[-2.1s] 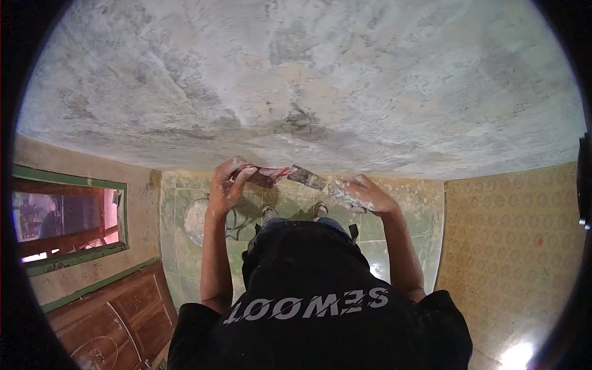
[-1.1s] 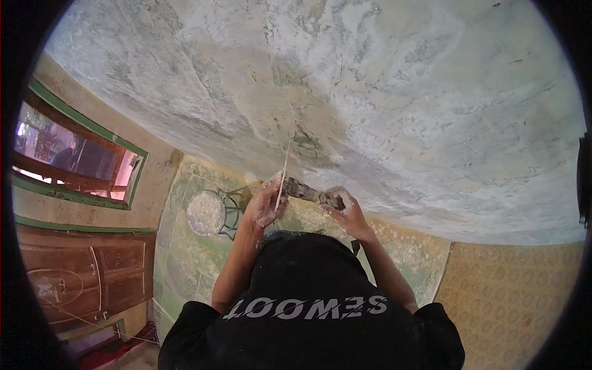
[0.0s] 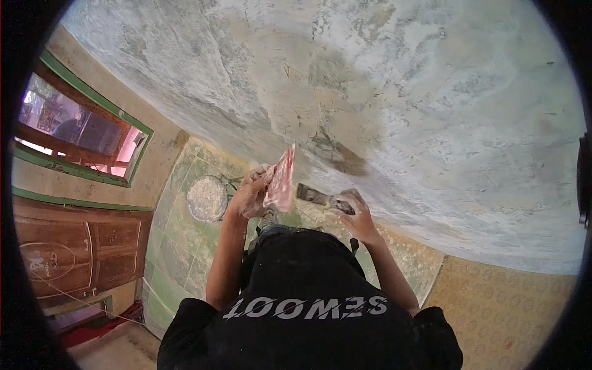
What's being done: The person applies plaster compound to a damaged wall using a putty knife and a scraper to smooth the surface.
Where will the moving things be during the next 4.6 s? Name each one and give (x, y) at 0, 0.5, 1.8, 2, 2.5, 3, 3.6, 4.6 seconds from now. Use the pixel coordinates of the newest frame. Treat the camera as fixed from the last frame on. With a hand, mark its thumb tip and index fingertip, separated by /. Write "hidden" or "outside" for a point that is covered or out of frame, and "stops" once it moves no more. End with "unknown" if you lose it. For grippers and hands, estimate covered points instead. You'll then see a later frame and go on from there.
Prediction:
red plastic scraper: (281, 179) (308, 180) (304, 188) (279, 181) (215, 150) (321, 136) (323, 112) (381, 137)
metal putty knife: (326, 200) (347, 211) (318, 218) (282, 219) (243, 175) (212, 136) (202, 136) (208, 136)
left hand: (271, 173)/(276, 170) (298, 179)/(300, 179) (297, 218)/(298, 197) (254, 206)/(271, 194) (220, 161)/(236, 158) (205, 137)/(214, 145) (194, 140)/(203, 148) (200, 137)/(208, 145)
right hand: (336, 211)/(341, 197) (358, 218)/(357, 215) (304, 210)/(302, 199) (277, 199)/(278, 190) (215, 173)/(220, 158) (316, 162)/(320, 159) (321, 148)/(328, 135) (357, 163)/(373, 154)

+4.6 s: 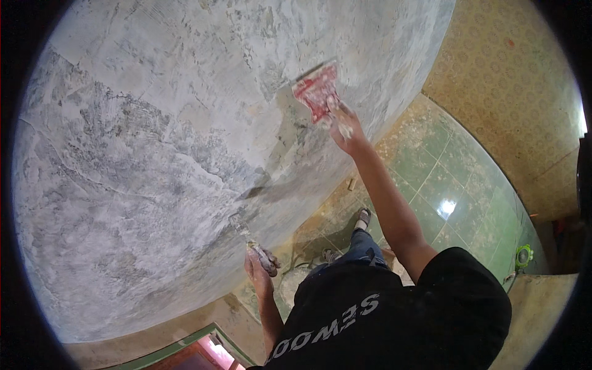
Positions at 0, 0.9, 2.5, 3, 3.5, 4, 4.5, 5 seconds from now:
red plastic scraper: (316, 91) (313, 205) (291, 85) (324, 116) (330, 196) (310, 172) (419, 162) (478, 155)
metal putty knife: (253, 244) (249, 266) (247, 251) (250, 252) (275, 227) (281, 213) (376, 133) (435, 118)
left hand: (250, 252)/(261, 249) (250, 268)/(259, 264) (245, 260)/(254, 256) (247, 262)/(255, 258) (270, 236)/(280, 236) (277, 224)/(287, 226) (376, 136)/(379, 147) (434, 119)/(434, 128)
right hand: (330, 116)/(327, 103) (326, 198)/(323, 199) (312, 104)/(302, 101) (344, 122)/(335, 117) (332, 194)/(335, 189) (323, 170)/(324, 172) (426, 166)/(423, 166) (484, 165)/(478, 165)

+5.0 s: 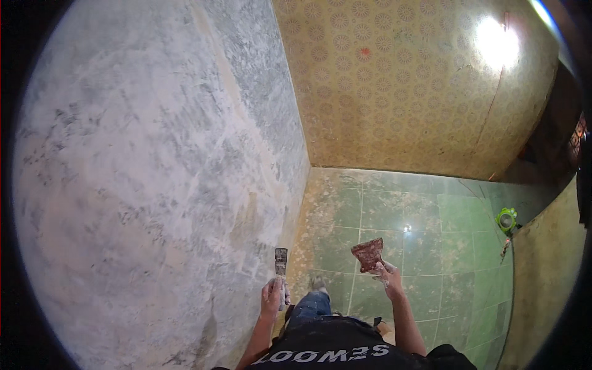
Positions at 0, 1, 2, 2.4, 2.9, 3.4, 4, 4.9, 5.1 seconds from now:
red plastic scraper: (368, 254) (316, 153) (354, 210) (387, 216) (374, 217) (335, 189) (287, 204) (268, 189) (272, 176)
metal putty knife: (281, 274) (302, 151) (356, 192) (383, 205) (365, 193) (307, 137) (259, 131) (267, 120) (276, 129)
left hand: (279, 278)/(285, 284) (306, 153)/(310, 159) (378, 215)/(376, 218) (398, 212)/(394, 207) (386, 219)/(381, 215) (347, 191)/(346, 189) (296, 204)/(298, 204) (274, 191)/(279, 190) (282, 176)/(284, 177)
right hand: (380, 263)/(375, 262) (327, 156)/(322, 159) (374, 200)/(372, 201) (402, 208)/(394, 211) (386, 196)/(376, 199) (317, 137)/(311, 141) (265, 131)/(259, 136) (272, 121)/(271, 127) (284, 128)/(283, 135)

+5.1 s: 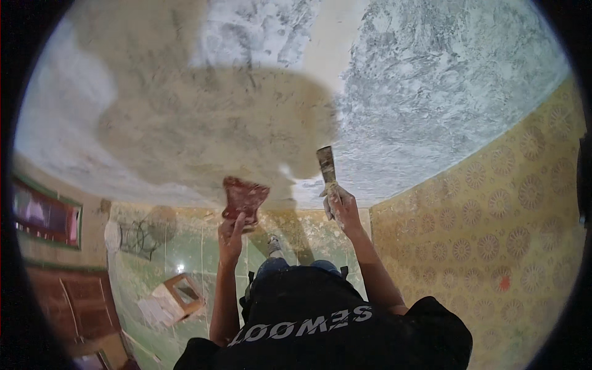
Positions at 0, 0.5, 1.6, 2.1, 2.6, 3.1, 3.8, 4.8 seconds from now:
red plastic scraper: (243, 200) (295, 266) outside outside outside outside outside (125, 356)
metal putty knife: (330, 181) (334, 245) (235, 347) outside outside (142, 369) (116, 351) (129, 346)
left hand: (242, 215)/(250, 215) (275, 268)/(276, 259) outside outside outside outside outside (123, 360)/(125, 358)
right hand: (331, 194)/(324, 195) (348, 245)/(330, 252) (248, 353)/(239, 342) outside outside (138, 367)/(145, 364) (112, 349)/(120, 349) (131, 348)/(129, 342)

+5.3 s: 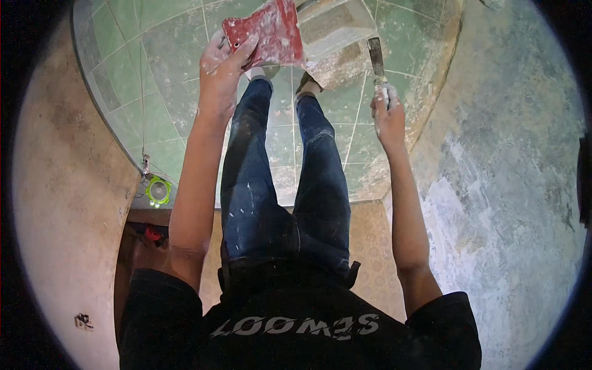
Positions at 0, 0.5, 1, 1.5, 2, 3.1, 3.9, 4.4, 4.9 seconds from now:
metal putty knife: (379, 76) (367, 32) (362, 23) (344, 23) (348, 23) (329, 32) (322, 28) (321, 39) (330, 32)
left hand: (253, 38)/(246, 26) outside outside outside outside outside outside outside outside
right hand: (376, 92)/(378, 90) (369, 41)/(376, 37) (363, 33)/(374, 34) (342, 25)/(349, 25) (348, 28)/(357, 29) (331, 41)/(337, 33) (325, 34)/(329, 32) (333, 44)/(329, 40) (335, 43)/(331, 31)

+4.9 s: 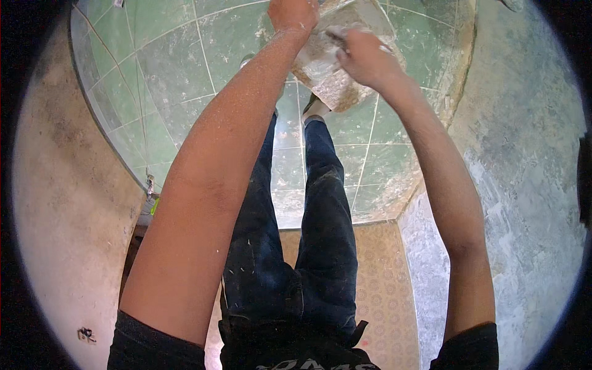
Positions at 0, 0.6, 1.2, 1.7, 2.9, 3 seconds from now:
red plastic scraper: hidden (261, 23) (278, 134) (270, 117) (274, 156) (274, 159)
metal putty knife: (335, 39) (360, 97) (311, 128) (331, 145) (373, 171) (371, 172)
left hand: outside (239, 12)/(231, 4) (269, 98)/(276, 81) (256, 96)/(259, 81) (290, 127)/(304, 101) (295, 129)/(309, 103)
right hand: (342, 52)/(336, 37) (364, 143)/(368, 124) (314, 159)/(323, 141) (325, 169)/(325, 162) (390, 181)/(407, 178) (390, 179)/(407, 174)

